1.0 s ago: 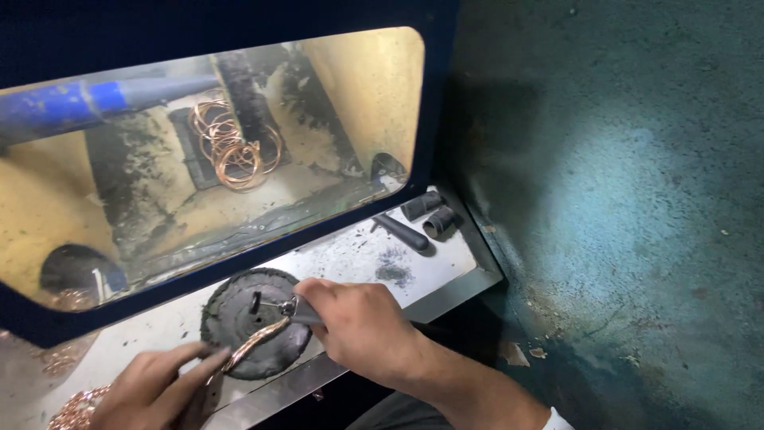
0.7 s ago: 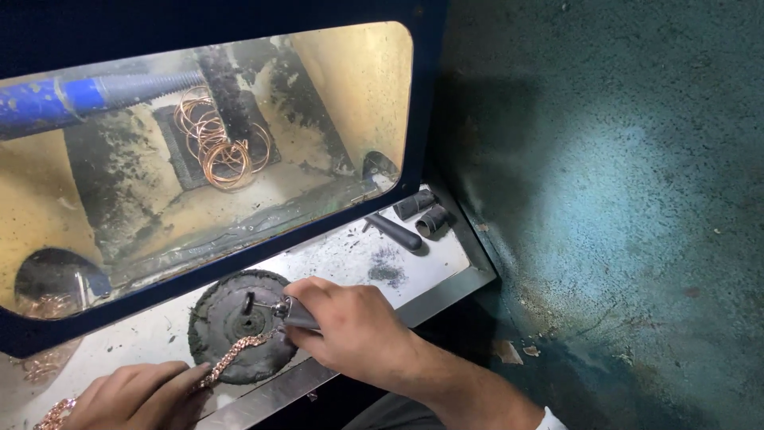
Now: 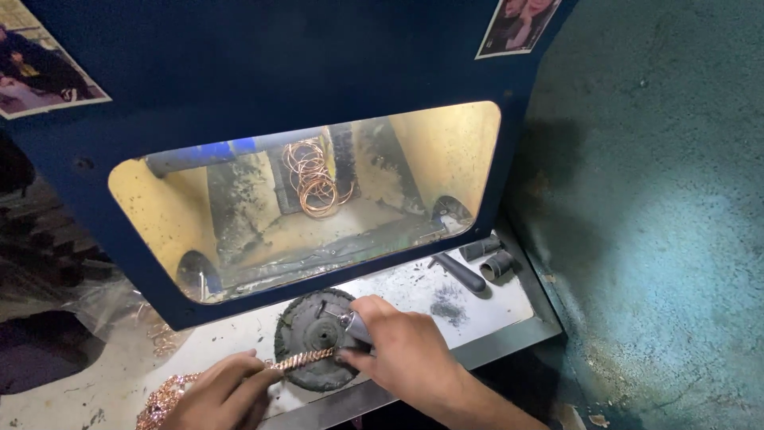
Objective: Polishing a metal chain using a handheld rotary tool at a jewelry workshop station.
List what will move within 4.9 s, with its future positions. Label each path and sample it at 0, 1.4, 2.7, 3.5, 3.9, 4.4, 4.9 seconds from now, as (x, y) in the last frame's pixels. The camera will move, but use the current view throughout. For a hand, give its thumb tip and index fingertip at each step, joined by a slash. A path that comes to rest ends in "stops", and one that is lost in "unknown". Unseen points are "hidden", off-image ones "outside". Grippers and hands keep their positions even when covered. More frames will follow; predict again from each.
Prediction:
grey handheld rotary tool: (359, 328) (428, 284) (388, 329) (388, 330) (389, 330) (423, 275) (393, 327)
short rose-gold link chain: (301, 358) (322, 328) (336, 324) hidden hidden hidden (335, 322)
left hand: (273, 391)/(279, 370) (340, 351)/(330, 317) (327, 326)/(329, 318) (324, 327)/(316, 326) (321, 326)/(320, 328) (322, 334)/(323, 319) (321, 329)/(325, 317)
right hand: (341, 356)/(355, 317) (415, 294)/(428, 271) (378, 342)/(379, 311) (378, 347)/(381, 317) (380, 347)/(384, 316) (411, 284)/(432, 279) (382, 342)/(383, 312)

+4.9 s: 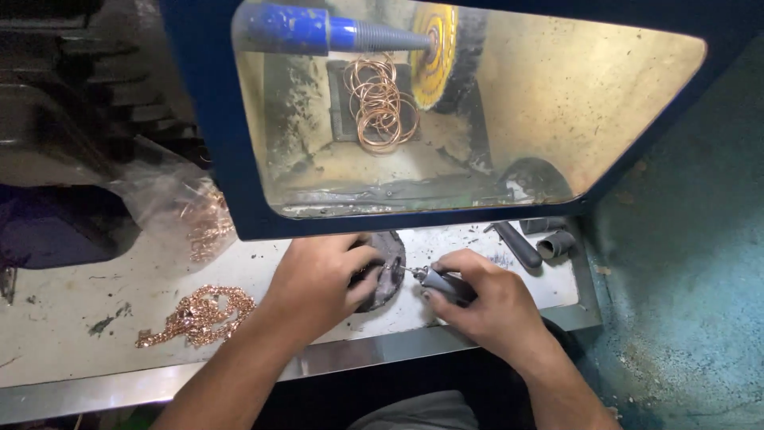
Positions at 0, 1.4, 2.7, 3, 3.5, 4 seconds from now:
left hand: (375, 271)/(382, 260) (380, 269)/(373, 267) (384, 265)/(369, 270) (381, 271)/(375, 269) (381, 270)/(373, 267) (384, 267)/(368, 270)

